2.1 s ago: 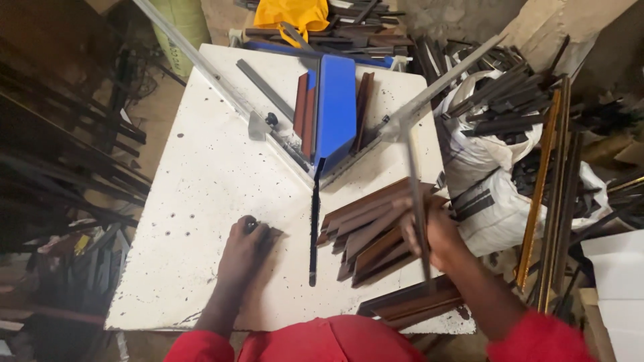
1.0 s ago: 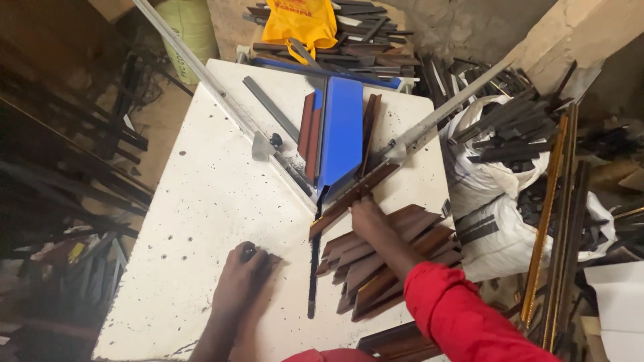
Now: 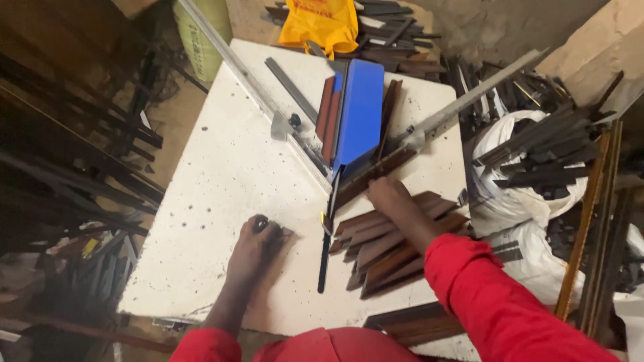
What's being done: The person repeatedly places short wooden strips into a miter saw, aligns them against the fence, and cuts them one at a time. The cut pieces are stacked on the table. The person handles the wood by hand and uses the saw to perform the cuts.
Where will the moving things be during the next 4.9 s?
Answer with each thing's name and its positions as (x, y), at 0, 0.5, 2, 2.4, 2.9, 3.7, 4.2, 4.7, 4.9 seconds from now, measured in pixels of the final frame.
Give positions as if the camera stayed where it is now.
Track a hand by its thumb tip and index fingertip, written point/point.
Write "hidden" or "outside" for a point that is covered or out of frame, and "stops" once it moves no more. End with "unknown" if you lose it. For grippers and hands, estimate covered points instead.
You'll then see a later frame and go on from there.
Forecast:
brown wooden strip: (374, 178) (387, 202) (401, 205) stops
brown wooden strip: hidden hidden (368, 189) (366, 188) (365, 178) (373, 173) (379, 184) (397, 194) (397, 194)
bunch of small wood offcuts: (262, 224) (261, 222) (269, 217) (238, 229) (233, 231) (233, 236) (231, 234) hidden hidden
left hand: (285, 239)/(280, 228) (283, 237)/(280, 226) (285, 233)/(290, 226) (258, 241)/(260, 232) (255, 244)/(257, 230) (256, 246)/(255, 235) (256, 245)/(255, 236) (258, 246)/(257, 234) (295, 246)/(292, 239)
right hand: (368, 193)/(377, 191) (399, 211)/(382, 201) (383, 176)/(387, 172) (363, 202)/(367, 190) (365, 193)/(370, 187) (362, 190)/(376, 189) (376, 189)/(372, 184) (415, 244)/(422, 241) (435, 305)/(431, 283)

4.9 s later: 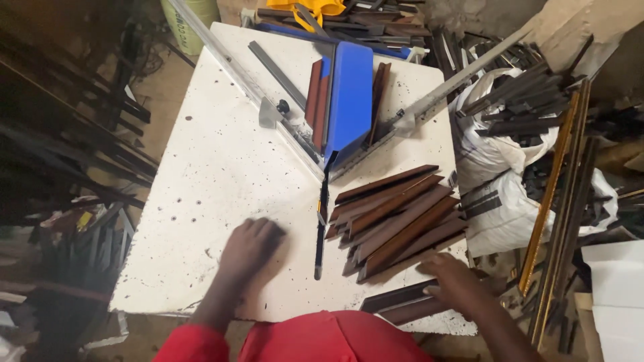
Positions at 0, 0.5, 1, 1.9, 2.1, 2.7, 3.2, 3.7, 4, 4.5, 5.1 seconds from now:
brown wooden strip: (404, 295) (418, 295) (425, 218) (353, 171) (355, 168) (358, 166) (362, 164) (377, 177) (394, 201) (393, 195) (393, 195)
gray-brown wooden strip: (433, 306) (433, 306) (433, 306) (433, 306) (433, 306) (433, 306) (433, 306) (433, 306) (433, 306) (433, 306) (451, 308)
left hand: (282, 239)/(278, 232) (324, 219)/(321, 210) (229, 260)/(235, 240) (232, 253)/(233, 238) (232, 252)/(232, 237) (234, 253)/(233, 237) (233, 256)/(233, 242) (234, 254)/(232, 240) (234, 253)/(234, 236) (314, 234)/(321, 231) (245, 253)/(250, 230)
right hand: (425, 291)/(420, 269) (431, 301)/(425, 282) (427, 233)/(429, 220) (349, 190)/(349, 185) (357, 183)/(357, 183) (350, 183)/(365, 181) (349, 182)/(366, 177) (378, 182)/(369, 171) (400, 212)/(387, 199) (442, 310)/(428, 281) (447, 316)/(440, 298)

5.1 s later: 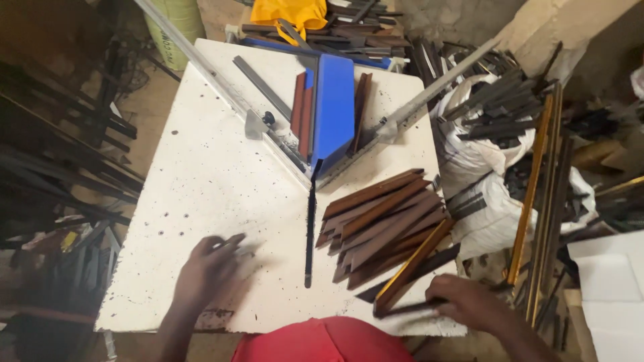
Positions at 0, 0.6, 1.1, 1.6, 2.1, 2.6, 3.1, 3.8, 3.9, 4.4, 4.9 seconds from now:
gray-brown wooden strip: (438, 303) (345, 178) (342, 179) (347, 175) (351, 172) (360, 180) (387, 216) hidden hidden hidden hidden
gold-edged brown strip: (414, 266) (414, 266) (414, 266) (414, 266) (414, 266) (414, 266) (414, 266) (414, 266) (415, 272) (409, 263) (429, 258)
dark wooden strip: (410, 274) (410, 274) (410, 274) (410, 274) (410, 274) (410, 274) (410, 274) (399, 287) (404, 290) (401, 289) (436, 270)
bunch of small wood offcuts: (238, 246) (212, 245) (213, 242) (216, 243) (215, 248) (216, 248) (217, 243) (214, 246) (213, 247) (242, 247) (271, 231)
left hand: (237, 264)/(240, 241) (220, 259)/(213, 234) (220, 260)/(214, 243) (223, 262)/(216, 246) (224, 265)/(216, 248) (226, 266)/(217, 248) (222, 260)/(217, 246) (219, 262)/(212, 248) (220, 262)/(213, 248) (247, 264)/(245, 242) (278, 246)/(271, 233)
right hand: (440, 313)/(432, 296) (348, 168)/(353, 163) (351, 193)/(348, 188) (341, 191)/(358, 186) (342, 188)/(362, 185) (366, 178)/(362, 178) (410, 222)/(380, 205) (418, 287)/(415, 269) (425, 291)/(418, 271) (422, 272)/(413, 261) (309, 237)/(309, 235)

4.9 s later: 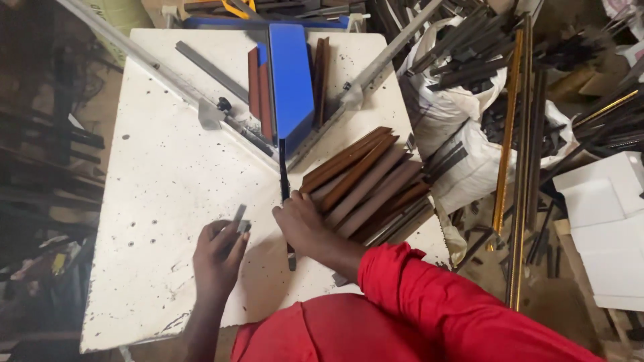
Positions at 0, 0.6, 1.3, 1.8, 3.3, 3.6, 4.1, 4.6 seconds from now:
bunch of small wood offcuts: (240, 221) (336, 194) (482, 215) hidden hidden hidden hidden hidden
left hand: (248, 235)/(238, 223) (331, 216)/(327, 197) (352, 210)/(358, 194) (331, 216)/(331, 199) (269, 171)/(255, 152) (246, 156)/(242, 136) (239, 158)/(232, 133) (246, 159)/(218, 126)
right hand: (283, 220)/(284, 218) (342, 181)/(316, 198) (496, 208)/(482, 206) (422, 229)/(424, 218) (352, 203)/(348, 195) (406, 220)/(400, 212) (407, 215)/(403, 207) (403, 212)/(398, 204)

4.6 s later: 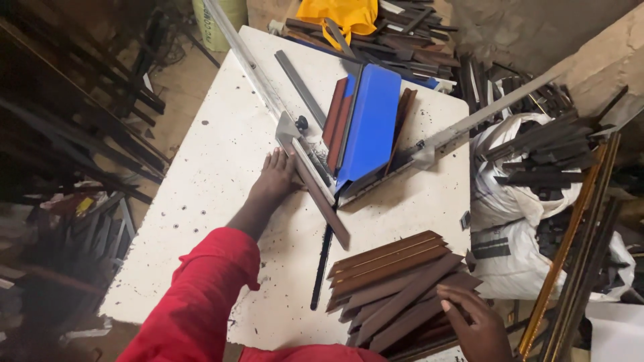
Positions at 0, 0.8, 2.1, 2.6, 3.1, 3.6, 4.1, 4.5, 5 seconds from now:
brown wooden strip: (383, 250) (383, 250) (312, 197) (312, 205) (295, 201) (187, 283) (180, 271) stops
brown wooden strip: (387, 258) (387, 258) (387, 258) (387, 258) (387, 258) (378, 253) (312, 213) (315, 197) (305, 190)
gray-brown wooden strip: (318, 196) (311, 184) (174, 267) stops
left hand: (304, 188)/(290, 149) (305, 177)/(293, 143) (310, 195)/(307, 173) (315, 209)/(300, 166) (313, 203)/(299, 167) (217, 277)/(219, 245) (317, 213)/(311, 191) (314, 203)/(305, 168) (316, 205)/(304, 165)
right hand: (446, 304)/(442, 292) (433, 283)/(430, 270) (404, 248)/(401, 240) (448, 282)/(446, 270) (416, 277)/(401, 249) (413, 259)/(406, 238) (387, 263)/(388, 246) (433, 287)/(435, 273) (428, 277)/(424, 259)

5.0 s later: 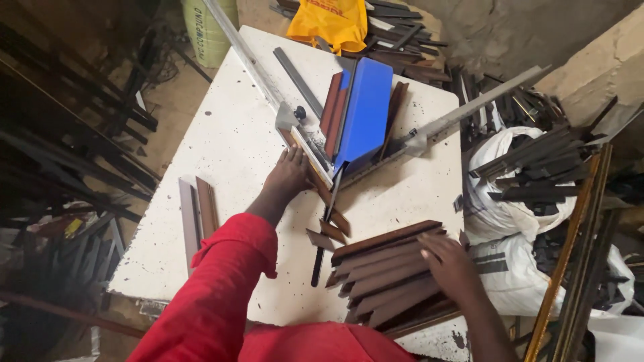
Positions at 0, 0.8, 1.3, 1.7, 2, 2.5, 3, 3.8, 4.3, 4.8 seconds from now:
brown wooden strip: hidden hidden hidden hidden hidden (400, 256) (386, 249) (316, 196) (320, 186) (302, 165)
brown wooden strip: (307, 164) (187, 220) stops
brown wooden strip: (387, 239) (332, 201) (313, 189) (314, 185) (306, 167) (265, 221) (203, 245) (204, 220) stops
left hand: (315, 189)/(303, 150) (280, 239)/(281, 215) (307, 186)/(304, 164) (317, 195)/(303, 156) (318, 187)/(304, 155) (275, 229)/(277, 208) (247, 249)/(251, 226) (306, 188)/(302, 165) (314, 187)/(299, 145) (314, 184)/(295, 149)
right hand: (424, 254)/(421, 238) (379, 224)/(376, 208) (430, 262)/(432, 248) (448, 264)/(449, 250) (434, 257)/(433, 245) (432, 253)/(425, 243) (421, 246)/(414, 233) (413, 242)/(412, 230) (445, 253)/(442, 242) (417, 242)/(406, 226)

